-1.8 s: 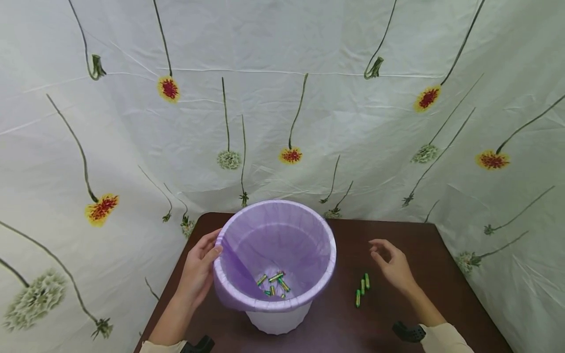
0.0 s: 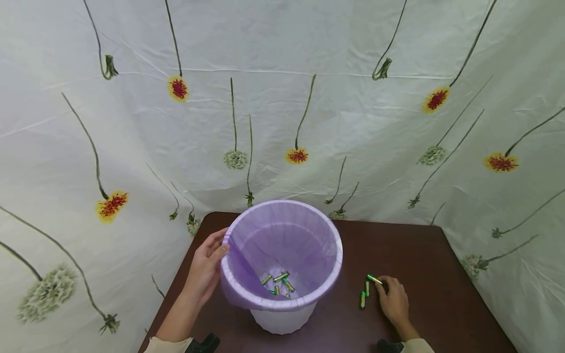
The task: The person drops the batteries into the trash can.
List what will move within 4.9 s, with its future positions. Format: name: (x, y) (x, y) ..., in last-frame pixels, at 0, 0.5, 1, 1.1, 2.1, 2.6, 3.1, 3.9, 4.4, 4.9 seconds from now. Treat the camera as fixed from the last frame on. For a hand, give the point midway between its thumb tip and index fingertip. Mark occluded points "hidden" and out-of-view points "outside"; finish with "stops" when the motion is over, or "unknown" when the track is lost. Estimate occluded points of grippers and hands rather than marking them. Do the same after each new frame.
green and gold battery: (375, 279) (379, 272) (374, 256) (373, 254) (367, 229) (370, 216) (364, 206) (332, 197) (307, 198) (284, 272)
right hand: (366, 280) (370, 272) (364, 257) (363, 254) (358, 228) (361, 215) (355, 204) (322, 195) (297, 197) (297, 190)

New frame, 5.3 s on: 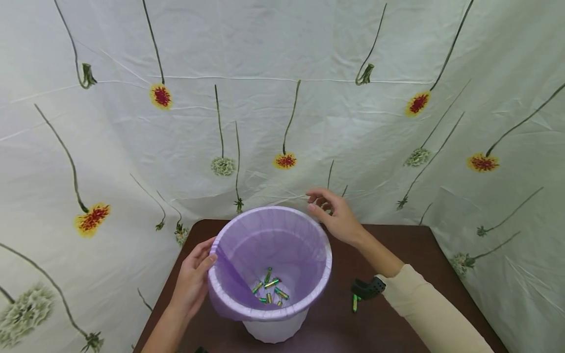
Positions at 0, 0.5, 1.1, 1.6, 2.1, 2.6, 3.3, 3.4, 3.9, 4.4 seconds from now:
right hand: (296, 200) (312, 206) (328, 212) (338, 222) (347, 234) (353, 257) (355, 274) (354, 275) (351, 282) (349, 285)

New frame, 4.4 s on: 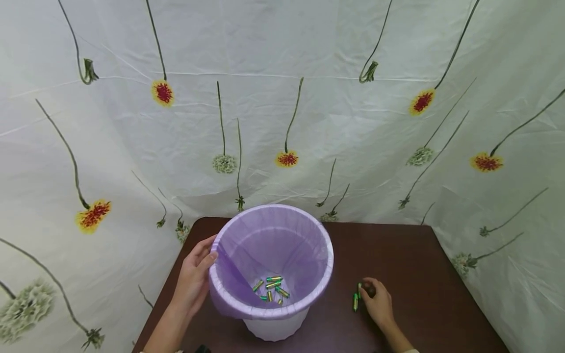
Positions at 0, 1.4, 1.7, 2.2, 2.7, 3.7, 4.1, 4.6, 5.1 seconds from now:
green and gold battery: (360, 291) (367, 290) (367, 288) (369, 284) (375, 277) (378, 267) (377, 263) (378, 258) (376, 253)
right hand: (350, 284) (356, 291) (356, 289) (357, 284) (362, 276) (365, 267) (364, 262) (365, 258) (363, 254)

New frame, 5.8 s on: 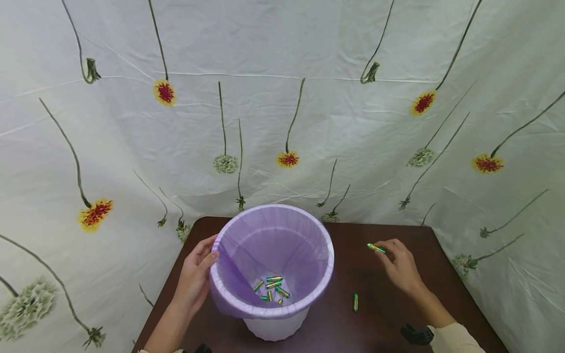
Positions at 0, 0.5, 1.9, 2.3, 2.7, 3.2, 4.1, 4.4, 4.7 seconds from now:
green and gold battery: (377, 248) (375, 243) (366, 229) (364, 226) (363, 224) (359, 223) (348, 220) (343, 220) (337, 219)
right hand: (364, 249) (361, 244) (352, 230) (351, 227) (349, 226) (346, 224) (335, 222) (330, 222) (324, 222)

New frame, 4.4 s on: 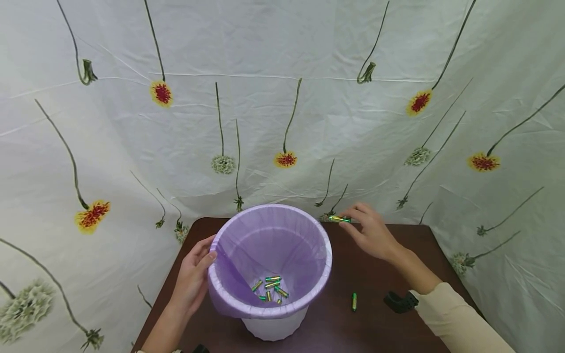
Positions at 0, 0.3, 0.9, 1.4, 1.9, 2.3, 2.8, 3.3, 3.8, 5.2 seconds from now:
green and gold battery: (341, 220) (335, 218) (321, 217) (302, 219) (291, 217) (281, 214) (273, 260) hidden hidden hidden
right hand: (327, 221) (322, 221) (306, 220) (290, 222) (278, 221) (268, 217) (260, 206) (271, 211) (286, 211) (326, 220)

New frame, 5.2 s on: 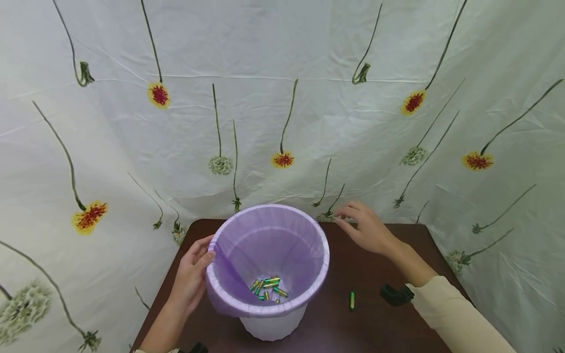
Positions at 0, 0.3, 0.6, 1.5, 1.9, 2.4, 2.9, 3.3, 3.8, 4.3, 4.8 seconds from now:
right hand: (323, 220) (329, 223) (335, 227) (347, 240) (347, 249) (346, 260) (344, 271) (341, 286) (339, 290) (341, 296) (343, 294)

